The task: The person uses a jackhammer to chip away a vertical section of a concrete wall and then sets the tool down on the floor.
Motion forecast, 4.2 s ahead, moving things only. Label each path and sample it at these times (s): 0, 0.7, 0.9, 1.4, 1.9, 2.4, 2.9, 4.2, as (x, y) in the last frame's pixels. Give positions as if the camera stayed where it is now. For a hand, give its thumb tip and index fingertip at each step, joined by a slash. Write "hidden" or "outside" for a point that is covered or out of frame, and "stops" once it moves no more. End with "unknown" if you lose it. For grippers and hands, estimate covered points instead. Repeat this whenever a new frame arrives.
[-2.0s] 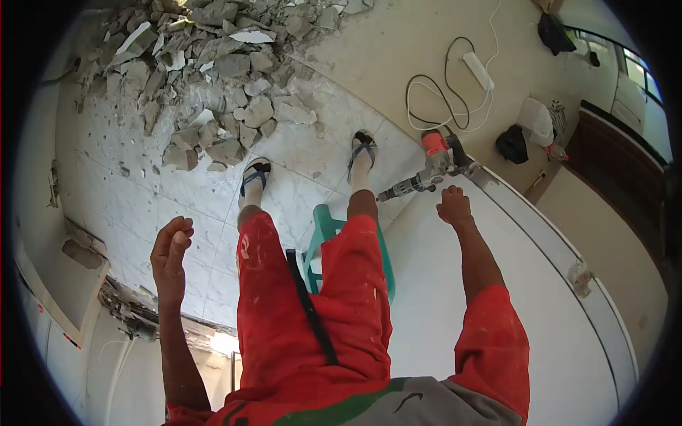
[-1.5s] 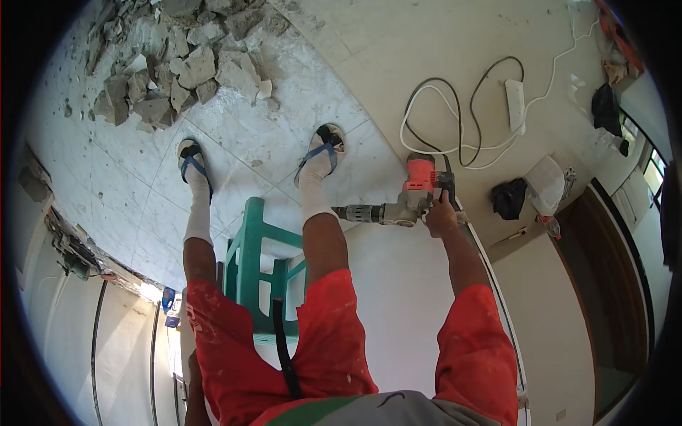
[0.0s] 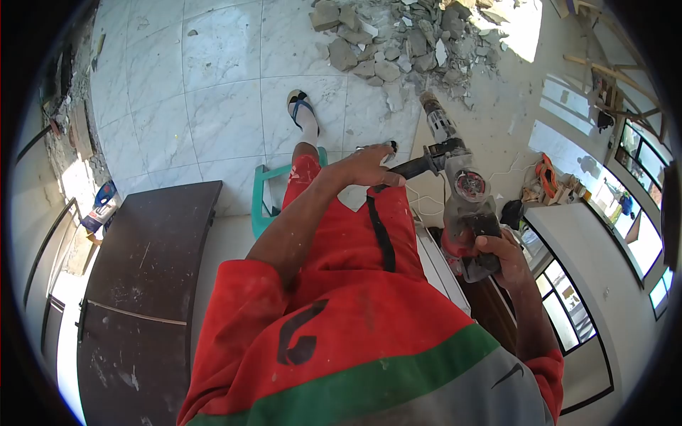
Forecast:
gray and red electric jackhammer: (467, 186) (44, 127) hidden hidden hidden hidden hidden hidden
left hand: (396, 176)/(385, 154) (67, 167)/(68, 170) (33, 184)/(35, 186) unknown

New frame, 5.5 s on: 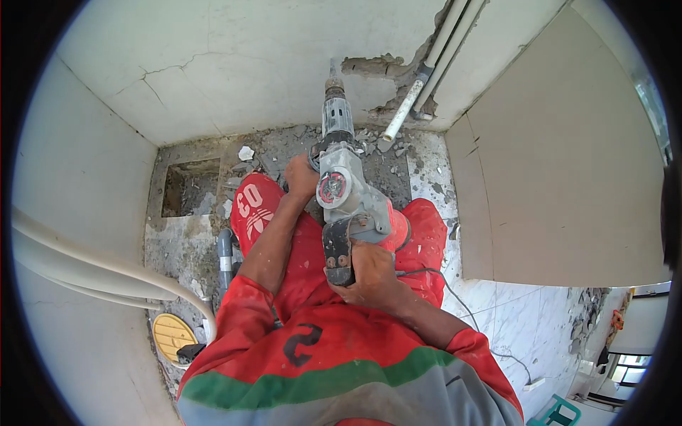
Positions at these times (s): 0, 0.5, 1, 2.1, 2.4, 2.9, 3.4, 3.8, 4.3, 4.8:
gray and red electric jackhammer: (344, 190) (343, 187) (331, 187) (280, 176) (258, 165) (381, 169) (352, 203) (330, 189) (327, 191) (328, 208)
right hand: (332, 272)/(350, 261) (331, 265)/(347, 259) (309, 268)/(325, 258) (262, 247)/(258, 225) (234, 237)/(228, 214) (397, 250)/(394, 222) (369, 300)/(366, 256) (341, 281)/(337, 240) (328, 276)/(324, 240) (332, 297)/(327, 260)

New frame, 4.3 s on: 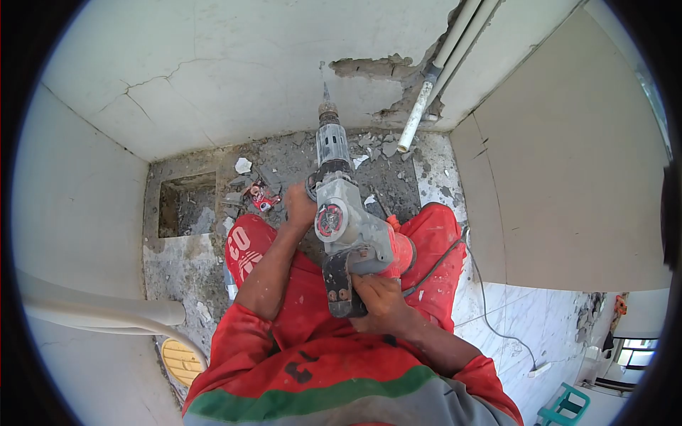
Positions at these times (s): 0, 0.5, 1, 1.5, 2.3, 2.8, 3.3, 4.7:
gray and red electric jackhammer: (343, 213) (347, 232) (342, 213) (333, 212) (295, 202) (253, 192) (269, 189) (322, 208)
left hand: (330, 191)/(319, 188) (333, 205)/(320, 198) (329, 185)/(317, 182) (319, 183)/(311, 180) (295, 193)/(292, 191) (285, 203)/(281, 201) (283, 198)/(280, 195) (309, 181)/(303, 177)
right hand: (354, 308)/(349, 273) (360, 328)/(355, 295) (356, 311)/(347, 277) (345, 304)/(334, 275) (271, 287)/(267, 270) (217, 265)/(212, 241) (234, 274)/(227, 246) (324, 296)/(314, 268)

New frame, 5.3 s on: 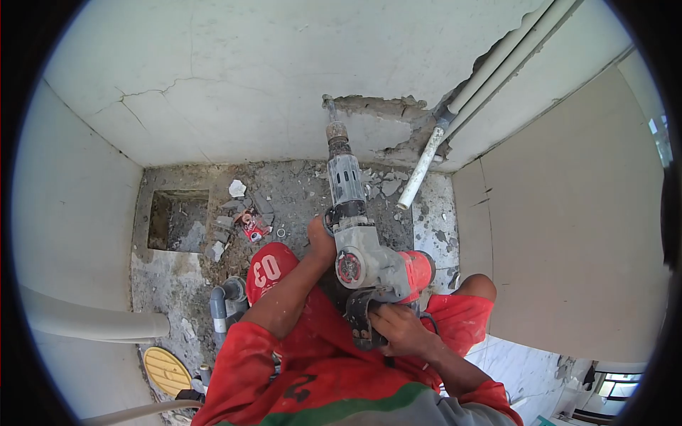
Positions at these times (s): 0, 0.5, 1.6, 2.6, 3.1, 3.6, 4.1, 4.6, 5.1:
gray and red electric jackhammer: (360, 253) (366, 279) (311, 280) (307, 280) (301, 278) (300, 277) (292, 270) (275, 260) (317, 260)
left hand: (342, 222)/(335, 221) (333, 254)/(323, 254) (309, 242)/(294, 234) (302, 244)/(287, 232) (295, 236)/(284, 227) (298, 238)/(283, 230) (287, 228)/(281, 222) (277, 233)/(271, 226) (310, 228)/(302, 222)
right hand: (377, 342)/(365, 317) (368, 372)/(373, 348) (302, 379)/(299, 360) (312, 374)/(305, 359) (305, 372)/(299, 355) (301, 369)/(294, 352) (287, 372)/(281, 349) (264, 356)/(253, 332) (330, 356)/(317, 330)

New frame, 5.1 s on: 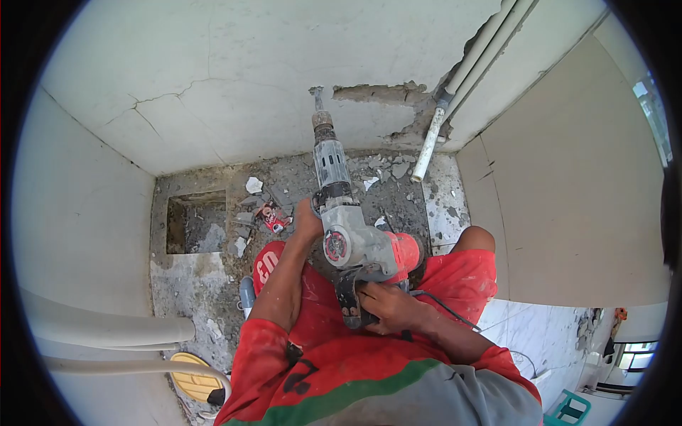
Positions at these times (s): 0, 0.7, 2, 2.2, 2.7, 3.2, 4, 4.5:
gray and red electric jackhammer: (347, 234) (348, 237) (382, 261) (376, 255) (360, 246) (352, 222) (376, 221) (378, 255)
left hand: (336, 208)/(328, 204) (333, 214)/(324, 209) (361, 233)/(349, 228) (354, 228)/(344, 226) (347, 223)/(335, 216) (344, 205)/(333, 196) (356, 200)/(349, 199) (353, 223)/(343, 221)
right hand: (368, 325)/(355, 298) (369, 309)/(363, 292) (386, 341)/(388, 324) (387, 332)/(387, 315) (370, 324)/(371, 309) (352, 312)/(350, 293) (396, 299)/(390, 279) (389, 328)/(387, 311)

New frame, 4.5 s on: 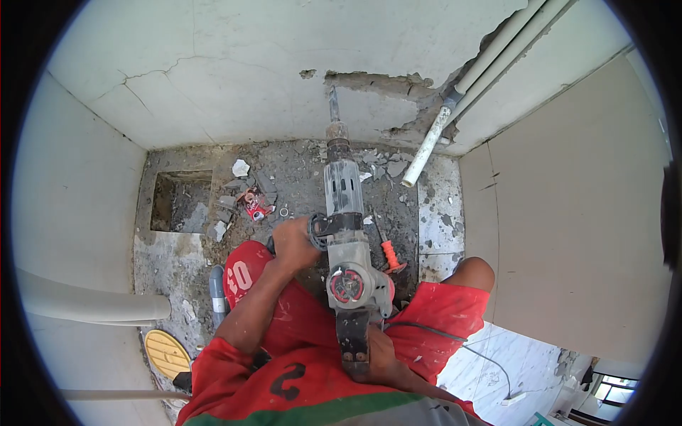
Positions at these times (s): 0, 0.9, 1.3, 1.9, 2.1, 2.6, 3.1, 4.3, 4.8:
gray and red electric jackhammer: (350, 266) (348, 250) (350, 247) (343, 236) (354, 235) (361, 254) (367, 242) (365, 236) (356, 232)
left hand: (329, 226)/(319, 222) (318, 211)/(307, 215) (317, 212)/(306, 215) (314, 203)/(304, 205) (316, 210)/(308, 207) (311, 235)/(310, 226) (314, 220)/(313, 215) (317, 220)/(315, 211) (314, 217)/(308, 209)
right hand: (349, 347)/(349, 331) (351, 335)/(349, 322) (352, 338)/(351, 324) (347, 325)/(348, 308) (359, 320)/(365, 305) (363, 338)/(365, 321) (370, 321)/(372, 309) (370, 312)/(371, 296) (360, 315)/(362, 296)

